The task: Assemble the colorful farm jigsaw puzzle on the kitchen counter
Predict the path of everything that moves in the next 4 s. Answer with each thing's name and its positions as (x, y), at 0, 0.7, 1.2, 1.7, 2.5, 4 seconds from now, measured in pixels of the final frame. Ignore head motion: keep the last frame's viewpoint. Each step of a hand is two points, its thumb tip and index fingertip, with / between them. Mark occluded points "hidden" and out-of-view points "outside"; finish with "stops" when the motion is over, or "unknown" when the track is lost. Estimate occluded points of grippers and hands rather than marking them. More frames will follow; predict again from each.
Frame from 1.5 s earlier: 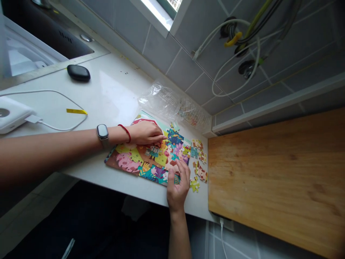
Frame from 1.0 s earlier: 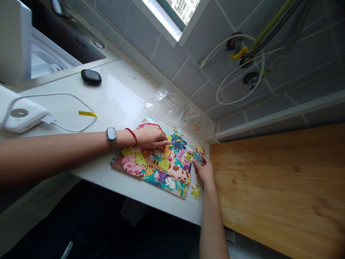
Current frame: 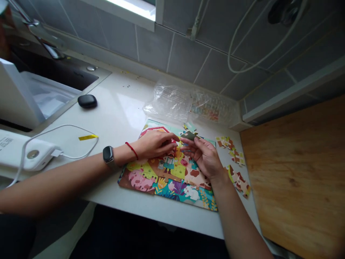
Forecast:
mint green puzzle piece: (189, 136) (186, 141) (184, 144) (179, 144) (225, 173) (225, 173)
brown and yellow-green puzzle piece: (226, 142) (226, 142) (226, 142) (226, 142) (226, 142) (235, 140)
left hand: (176, 145)/(178, 143) (177, 147)/(180, 136) (178, 149)/(168, 148) (179, 151)/(177, 142) (179, 154)/(177, 154) (167, 143)/(177, 147)
right hand: (194, 139)/(190, 141) (188, 144)/(187, 145) (193, 139)/(188, 152) (192, 141)/(189, 157) (233, 164)/(234, 158) (234, 145)/(230, 138)

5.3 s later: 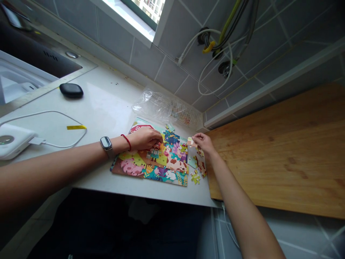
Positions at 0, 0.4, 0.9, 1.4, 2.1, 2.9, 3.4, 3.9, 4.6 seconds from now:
brown and yellow-green puzzle piece: (192, 142) (179, 153) (187, 150) (192, 152) (189, 153) (195, 160) (183, 165) (181, 161) (176, 156)
right hand: (190, 136)/(192, 139) (184, 151)/(179, 148) (192, 155)/(191, 153) (193, 154)/(199, 148) (193, 155)/(195, 152) (201, 160)/(202, 159) (187, 163)/(187, 162) (186, 158)/(186, 157) (180, 155)/(180, 154)

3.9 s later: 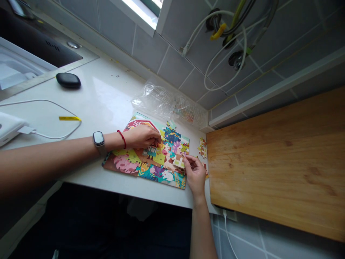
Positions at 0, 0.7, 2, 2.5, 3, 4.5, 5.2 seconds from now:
brown and yellow-green puzzle piece: (180, 161) (174, 155) (185, 179) (189, 177) (194, 173) (184, 168) (182, 157)
left hand: (152, 139)/(158, 145) (152, 139)/(158, 146) (157, 146)/(162, 153) (159, 174)/(172, 172) (160, 174)/(173, 171) (160, 173)/(173, 172) (162, 170)/(166, 172)
right hand: (185, 158)/(185, 157) (179, 154)/(179, 153) (187, 173)/(188, 169) (186, 168)/(190, 173) (189, 164)/(192, 167) (187, 164)/(188, 166) (185, 154)/(185, 152)

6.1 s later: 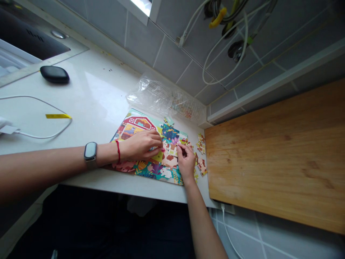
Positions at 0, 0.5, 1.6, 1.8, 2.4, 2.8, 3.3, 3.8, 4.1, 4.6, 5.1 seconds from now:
brown and yellow-green puzzle piece: (173, 150) (173, 150) (174, 169) (174, 171) (170, 177) (157, 172) (155, 172) (154, 173) (156, 177) (162, 180) (178, 178)
left hand: (162, 149)/(162, 151) (159, 162)/(166, 160) (159, 159)/(165, 159) (160, 160)/(164, 159) (151, 153)/(164, 158) (151, 154)/(164, 157) (151, 154)/(164, 157) (152, 155)/(164, 158) (155, 155)/(164, 158) (157, 155)/(164, 158) (151, 153)/(168, 153)
right hand: (179, 147)/(177, 145) (178, 147)/(176, 146) (181, 163)/(179, 161) (181, 167)/(180, 165) (178, 173)/(176, 172) (164, 167)/(165, 168) (156, 179)/(157, 168) (158, 179)/(156, 169) (158, 184)/(158, 173) (163, 188)/(162, 178) (180, 185)/(179, 178)

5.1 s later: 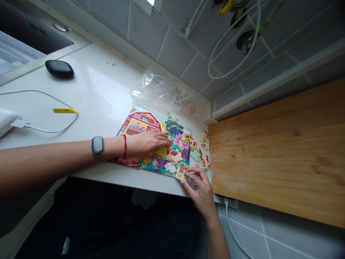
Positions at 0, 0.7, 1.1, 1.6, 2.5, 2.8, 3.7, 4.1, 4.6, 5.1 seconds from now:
brown and yellow-green puzzle piece: (182, 173) (192, 169) hidden hidden hidden hidden hidden hidden (203, 176) hidden
left hand: (155, 148)/(172, 148) (156, 135)/(171, 133) (157, 137)/(170, 134) (160, 138)/(169, 141) (163, 150)/(169, 152) (163, 150)/(168, 151) (164, 139)/(170, 143) (179, 150)/(182, 150) (192, 146)/(205, 140) (200, 141)/(200, 141)
right hand: (184, 180)/(183, 173) (191, 172)/(191, 164) (180, 167)/(181, 154) (179, 164)/(179, 156) (183, 162)/(182, 153) (185, 162)/(182, 154) (185, 161)/(181, 157) (193, 163)/(188, 159) (217, 160)/(211, 154) (206, 164)/(198, 169)

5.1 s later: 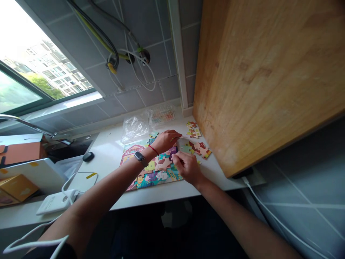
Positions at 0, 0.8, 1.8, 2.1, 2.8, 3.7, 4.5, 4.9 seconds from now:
cow-patterned puzzle piece: hidden hidden hidden (192, 147) (168, 150) (175, 158) (175, 161) (176, 162)
left hand: (178, 137)/(182, 136) (199, 152)/(206, 147) (194, 151)/(199, 144) (194, 155)/(196, 147) (169, 149)/(169, 150) (172, 165)/(173, 159) (159, 164)/(174, 159) (160, 165)/(175, 160)
right hand: (174, 155)/(175, 164) (167, 163)/(172, 170) (174, 157)/(183, 168) (170, 168)/(174, 174) (182, 148)/(184, 156) (179, 159)/(175, 157) (179, 162)/(175, 163) (181, 163)/(175, 164)

